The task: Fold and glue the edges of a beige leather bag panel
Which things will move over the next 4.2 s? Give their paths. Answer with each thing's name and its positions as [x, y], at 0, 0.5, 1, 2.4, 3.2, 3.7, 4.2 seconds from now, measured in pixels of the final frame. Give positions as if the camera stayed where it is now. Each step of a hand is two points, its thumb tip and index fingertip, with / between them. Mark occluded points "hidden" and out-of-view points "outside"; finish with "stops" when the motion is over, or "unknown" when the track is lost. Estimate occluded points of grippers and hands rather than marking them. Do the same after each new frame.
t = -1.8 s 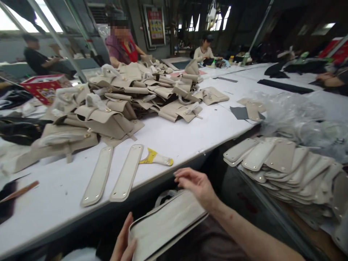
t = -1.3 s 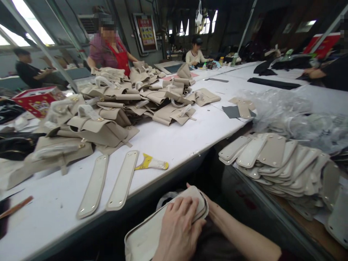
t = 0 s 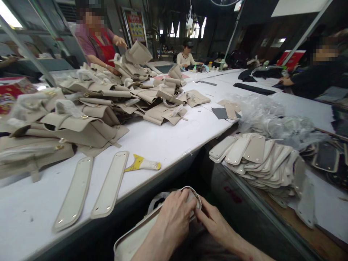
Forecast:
beige leather bag: [157, 228] [168, 224] [168, 223] [163, 230] [157, 230] [158, 226] [162, 228]
left hand: [187, 212]/[196, 205] [186, 192]/[193, 188] [187, 189]/[191, 190] [177, 196]/[184, 191] [168, 208]/[172, 194] [172, 210]/[177, 193] [184, 214]/[178, 196]
right hand: [196, 208]/[190, 193] [197, 210]/[187, 199] [194, 209]/[186, 200] [183, 194]/[185, 204] [179, 177]/[173, 184] unknown

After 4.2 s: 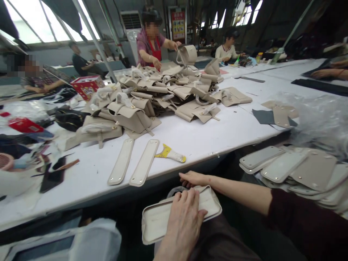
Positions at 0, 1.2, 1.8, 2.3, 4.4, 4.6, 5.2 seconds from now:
beige leather bag: [181, 214] [154, 230] [159, 222] [182, 215] [178, 215] [179, 216] [179, 218]
right hand: [177, 174]/[178, 183] [145, 210]/[139, 213] unknown

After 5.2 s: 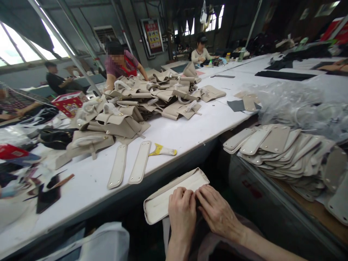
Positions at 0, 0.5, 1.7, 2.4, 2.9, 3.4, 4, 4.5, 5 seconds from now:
left hand: [190, 194]/[193, 197] [175, 205]/[177, 207] [136, 216]/[145, 203] [141, 212]/[151, 201] [141, 210]/[150, 201] [144, 206]/[147, 199] [142, 205]/[149, 196] [148, 199]/[149, 194] [188, 169]/[190, 157]
right hand: [203, 206]/[195, 193] [189, 220]/[177, 203] [166, 220]/[157, 214] [148, 212]/[148, 213] [147, 212]/[147, 213] [150, 209]/[146, 208] [202, 163]/[204, 163] [197, 171]/[198, 175] [197, 166]/[198, 173]

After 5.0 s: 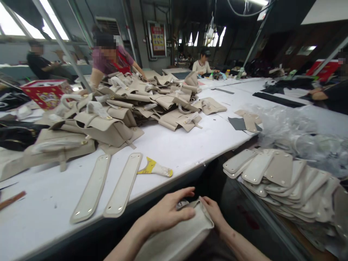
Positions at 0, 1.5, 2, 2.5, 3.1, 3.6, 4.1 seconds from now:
beige leather bag: [174, 236] [181, 235] [181, 234] [180, 234] [182, 233] stops
yellow scraper tool: [156, 169] hidden hidden hidden [228, 246] [223, 247] [222, 247]
left hand: [193, 214]/[193, 190] [222, 201]/[221, 220] [224, 210]/[218, 223] [206, 229]/[219, 224] [212, 230]/[220, 215] [211, 229]/[218, 211] [210, 227]/[217, 205]

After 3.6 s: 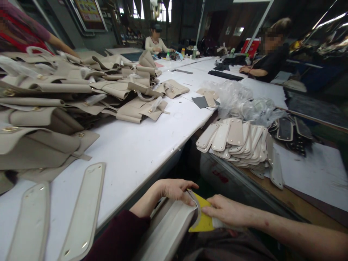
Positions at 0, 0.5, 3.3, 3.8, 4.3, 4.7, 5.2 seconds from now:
beige leather bag: [169, 229] [168, 226] [164, 237] [166, 235] [166, 231] [166, 231] [164, 235]
yellow scraper tool: [208, 217] [204, 218] [179, 188] [199, 189] [190, 178] [191, 178] [193, 184]
left hand: [195, 211]/[199, 188] [194, 208]/[197, 183] [179, 193]/[180, 204] [181, 195]/[178, 188] [181, 195]/[172, 180] [180, 193]/[181, 181] [180, 194]/[179, 201]
right hand: [202, 210]/[211, 219] [198, 210]/[208, 226] [174, 192]/[178, 198] [192, 192]/[196, 190] [175, 183]/[183, 175] [175, 184]/[183, 176] [175, 182]/[185, 180]

